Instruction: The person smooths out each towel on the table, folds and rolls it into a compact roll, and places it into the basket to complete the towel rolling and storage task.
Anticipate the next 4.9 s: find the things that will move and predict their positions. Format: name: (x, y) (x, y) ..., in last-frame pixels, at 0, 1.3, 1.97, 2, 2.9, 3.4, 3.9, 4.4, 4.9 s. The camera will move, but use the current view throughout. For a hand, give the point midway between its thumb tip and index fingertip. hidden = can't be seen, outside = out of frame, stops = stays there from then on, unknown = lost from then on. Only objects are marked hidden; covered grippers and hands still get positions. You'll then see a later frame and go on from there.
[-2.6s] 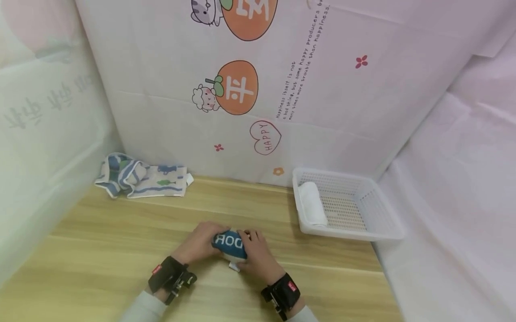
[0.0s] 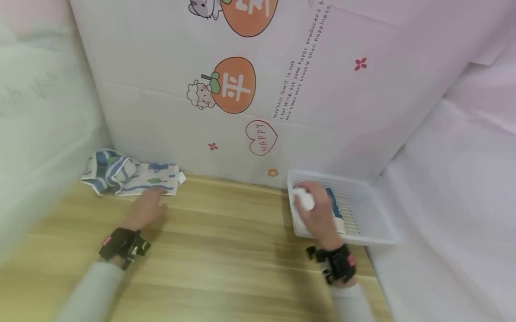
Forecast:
blue and green wavy-striped towel: (129, 175) (190, 236) (230, 257) (230, 257) (203, 236) (208, 182) (201, 236) stops
left hand: (170, 197) (236, 250) (187, 238) (185, 238) (139, 194) (129, 174) (124, 247) (157, 190) (150, 189)
right hand: (301, 191) (233, 245) (279, 234) (279, 234) (282, 209) (294, 185) (264, 264) (259, 247) (260, 250)

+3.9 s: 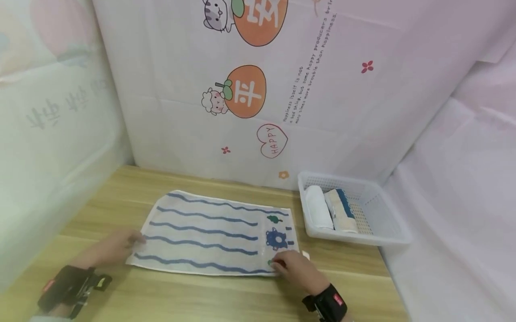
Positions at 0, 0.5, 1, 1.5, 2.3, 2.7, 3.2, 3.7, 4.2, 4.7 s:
blue and green wavy-striped towel: (216, 234) (214, 237) (213, 236) (219, 240) (219, 244) (217, 245) (219, 235) (222, 224) (222, 230) (222, 233)
left hand: (146, 244) (175, 192) (168, 191) (177, 199) (178, 203) (171, 200) (167, 185) (161, 196) (154, 224) (153, 244)
right hand: (277, 262) (272, 246) (272, 249) (276, 234) (280, 217) (285, 224) (294, 207) (298, 214) (295, 241) (290, 260)

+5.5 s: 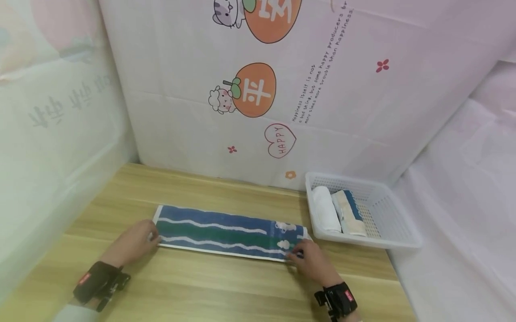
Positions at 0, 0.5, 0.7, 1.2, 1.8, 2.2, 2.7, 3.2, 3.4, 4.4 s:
blue and green wavy-striped towel: (230, 234) (229, 234) (229, 233) (227, 233) (216, 234) (221, 237) (232, 233) (233, 233) (245, 234) (248, 238)
left hand: (166, 238) (177, 223) (174, 223) (159, 231) (168, 197) (211, 192) (260, 241) (263, 255) (256, 240) (236, 237)
right hand: (295, 255) (302, 233) (299, 236) (285, 244) (269, 249) (254, 223) (264, 234) (260, 235) (271, 224) (270, 244)

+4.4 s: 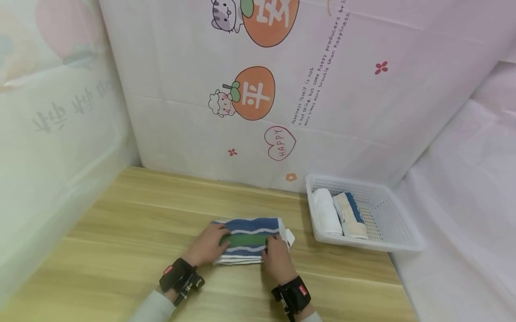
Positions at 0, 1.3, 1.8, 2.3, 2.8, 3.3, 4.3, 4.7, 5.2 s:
blue and green wavy-striped towel: (248, 241) (249, 233) (255, 241) (249, 239) (251, 239) (252, 237) (242, 244) (242, 245) (243, 254)
left hand: (236, 240) (251, 269) (247, 274) (250, 266) (247, 267) (252, 260) (244, 258) stops
right hand: (270, 247) (259, 266) (257, 282) (256, 270) (258, 265) (259, 260) (254, 264) (250, 258) (252, 261)

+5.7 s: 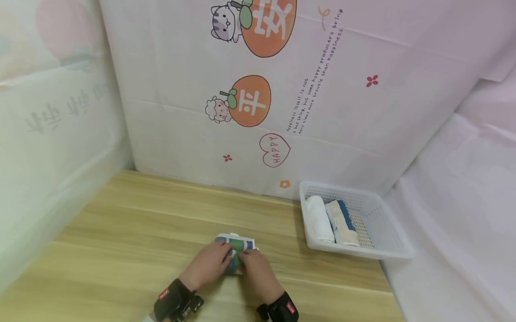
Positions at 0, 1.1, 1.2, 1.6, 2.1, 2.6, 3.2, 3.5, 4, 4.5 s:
blue and green wavy-striped towel: (235, 252) (230, 263) (229, 262) (226, 265) (227, 277) (232, 272) (300, 236) (349, 219) (367, 212) (360, 219)
left hand: (239, 254) (240, 254) (238, 251) (231, 265) (232, 276) (237, 273) (304, 231) (326, 230) (325, 240) (324, 241)
right hand: (244, 263) (243, 264) (242, 263) (232, 266) (237, 276) (242, 279) (309, 248) (358, 232) (378, 219) (363, 226)

